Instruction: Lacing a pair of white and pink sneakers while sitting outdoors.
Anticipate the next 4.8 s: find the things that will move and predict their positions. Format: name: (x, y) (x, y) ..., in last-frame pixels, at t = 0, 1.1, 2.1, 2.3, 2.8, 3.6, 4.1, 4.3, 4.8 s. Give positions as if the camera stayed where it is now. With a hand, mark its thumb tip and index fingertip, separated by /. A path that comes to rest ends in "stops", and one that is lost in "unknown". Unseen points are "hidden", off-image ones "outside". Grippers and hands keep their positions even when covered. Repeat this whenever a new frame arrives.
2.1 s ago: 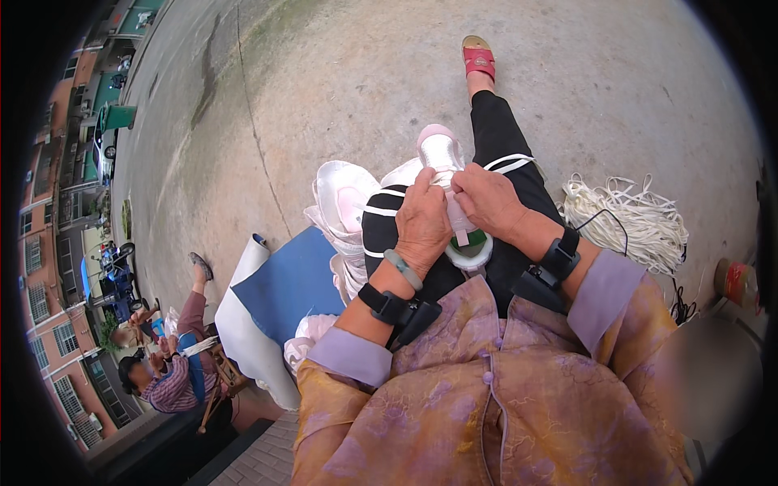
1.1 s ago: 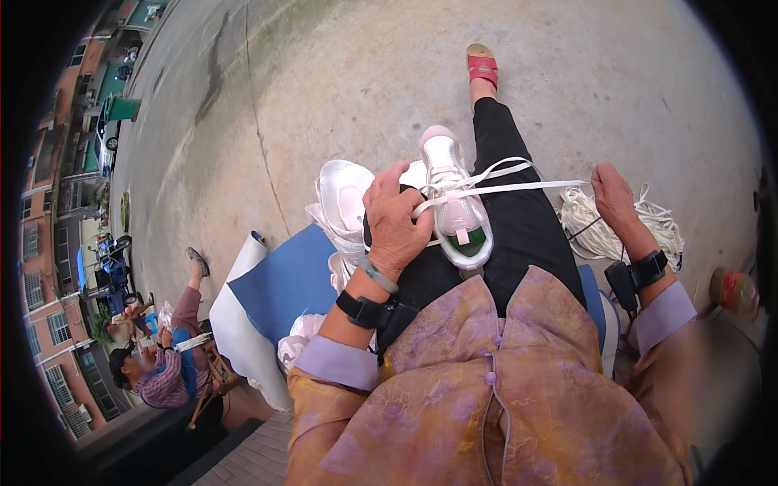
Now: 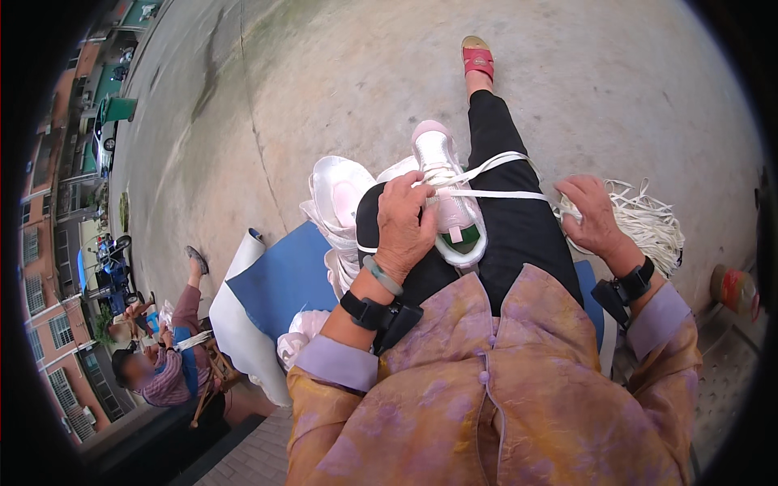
left hand: (431, 208)/(431, 192) (460, 192)/(461, 183) (307, 292)/(303, 286) (367, 230)/(362, 218) (427, 208)/(420, 204) (401, 235)/(393, 247) (404, 224)/(408, 226) (417, 217)/(418, 216) (424, 206)/(422, 202)
right hand: (569, 213)/(561, 185) (471, 203)/(471, 184) (471, 204)/(473, 171) (465, 192)/(462, 178) (458, 184)/(466, 190) (459, 180)/(463, 185) (512, 143)/(491, 148) (626, 76)/(595, 62) (687, 58)/(665, 37)

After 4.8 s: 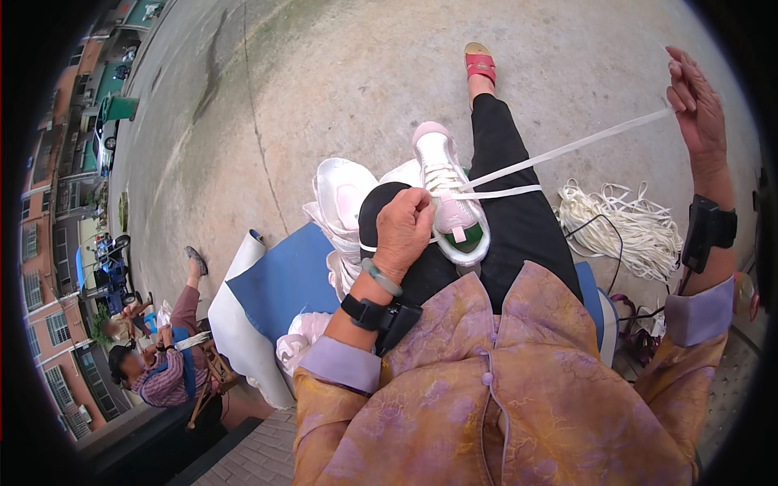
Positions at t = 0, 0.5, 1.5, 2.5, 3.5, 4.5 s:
left hand: (430, 206)/(427, 201) (436, 210)/(428, 201) (431, 215)/(436, 200) (433, 215)/(440, 197) (432, 215)/(438, 194) (436, 220)/(438, 203)
right hand: (685, 63)/(664, 43) (485, 182)/(482, 187) (474, 171)/(474, 166) (472, 205)/(473, 202) (463, 190)/(463, 190) (466, 202)/(470, 195)

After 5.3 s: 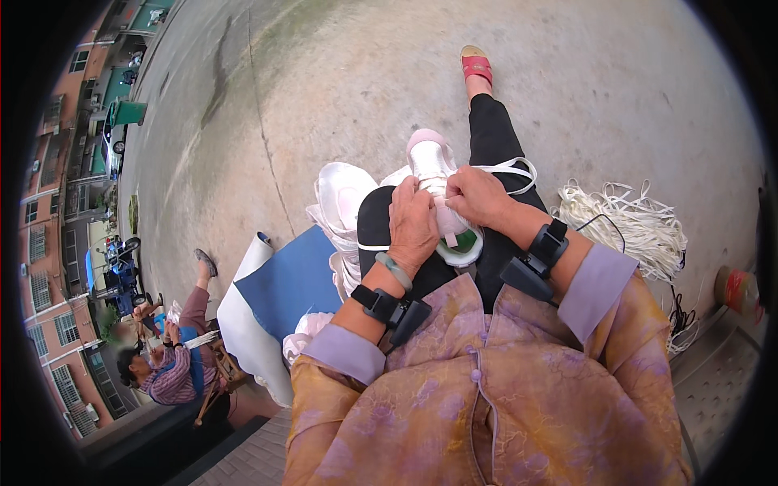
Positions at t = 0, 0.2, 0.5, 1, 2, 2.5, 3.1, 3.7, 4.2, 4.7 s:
left hand: (431, 209)/(429, 201) (431, 209)/(429, 203) (368, 226)/(365, 222) (379, 235)/(372, 214) (312, 280)/(310, 281) (255, 282)/(260, 290) (424, 219)/(424, 232) (406, 209)/(405, 221) (416, 201)/(421, 204) (419, 210)/(421, 218)
right hand: (451, 200)/(455, 197) (456, 203)/(459, 199) (499, 180)/(489, 170) (474, 174)/(473, 171) (563, 199)/(560, 193) (665, 140)/(666, 142) (477, 214)/(474, 219) (471, 182)/(468, 186) stops

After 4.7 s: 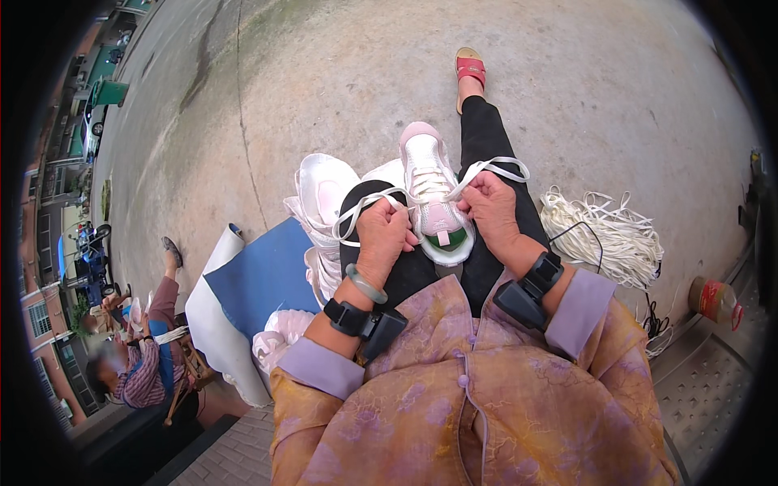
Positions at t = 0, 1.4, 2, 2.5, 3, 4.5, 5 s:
left hand: (406, 207)/(408, 215) (431, 225)/(413, 204) (416, 210)/(414, 201) (416, 215)/(414, 199) (391, 196)/(388, 184) (415, 199)/(420, 192) (404, 201)/(402, 198)
right hand: (463, 186)/(462, 188) (454, 210)/(458, 207) (424, 206)/(427, 202) (448, 225)/(449, 213) (573, 241)/(574, 236) (473, 218)/(483, 217) (471, 218)/(483, 219)

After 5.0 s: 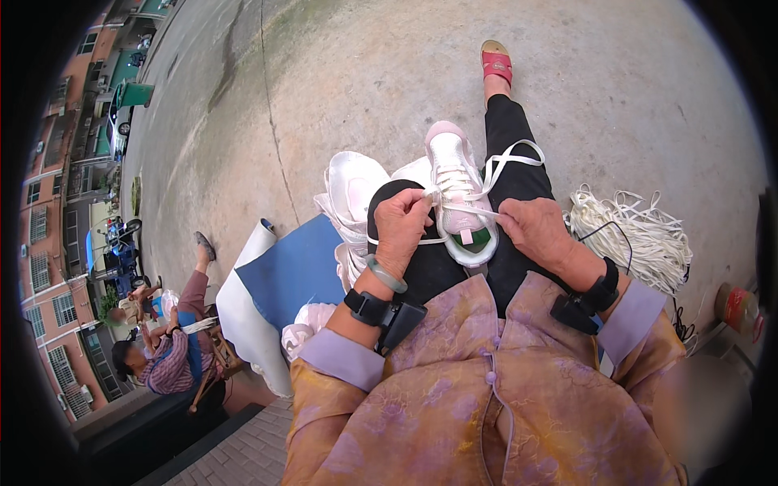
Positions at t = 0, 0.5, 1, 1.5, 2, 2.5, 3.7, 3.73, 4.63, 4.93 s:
white shoelace: (458, 197) (458, 194) (457, 197) (455, 196) (455, 197) (454, 197) (453, 194) (454, 194) (466, 184) (469, 184)
left hand: (431, 201)/(429, 197) (420, 189)/(416, 207) (432, 199)/(432, 194) (429, 196)/(426, 196) (425, 207)/(420, 185) (436, 210)/(427, 179) (440, 215)/(432, 195) (445, 215)/(438, 197) (470, 210)/(467, 199) (472, 209)/(471, 197)
right hand: (498, 219)/(509, 219) (495, 224)/(493, 218) (559, 261)/(550, 249) (556, 242)/(545, 231) (553, 236)/(543, 229) (584, 254)/(576, 247) (481, 227)/(490, 201) (479, 227)/(489, 201) (482, 215)/(489, 197) (485, 213)/(487, 198)

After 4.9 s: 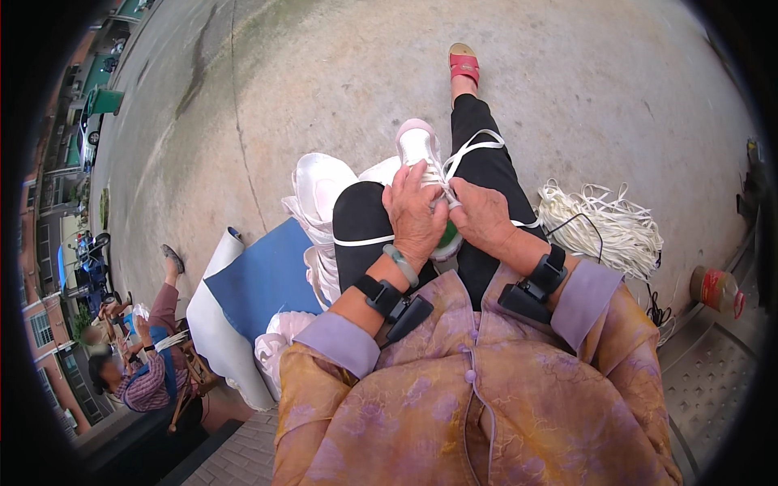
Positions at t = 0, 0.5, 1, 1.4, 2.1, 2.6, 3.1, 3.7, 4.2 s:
white shoelace: (439, 180) (436, 187) (433, 189) (433, 189) (431, 189) (433, 193) (434, 198) (424, 187) (429, 189)
left hand: (443, 204)/(441, 193) (413, 202)/(414, 199) (295, 280)/(294, 277) (396, 215)/(395, 203) (389, 225)/(386, 225) (327, 266)/(320, 274) (332, 261)/(331, 265) (325, 269)/(325, 266) (415, 334)/(421, 324)
right hand: (455, 207)/(457, 193) (465, 205)/(466, 171) (470, 204)/(468, 165) (468, 179)/(465, 179) (448, 208)/(450, 180) (452, 207)/(450, 184) (452, 211)/(454, 185) (493, 178)/(485, 171) (448, 189)/(440, 181)

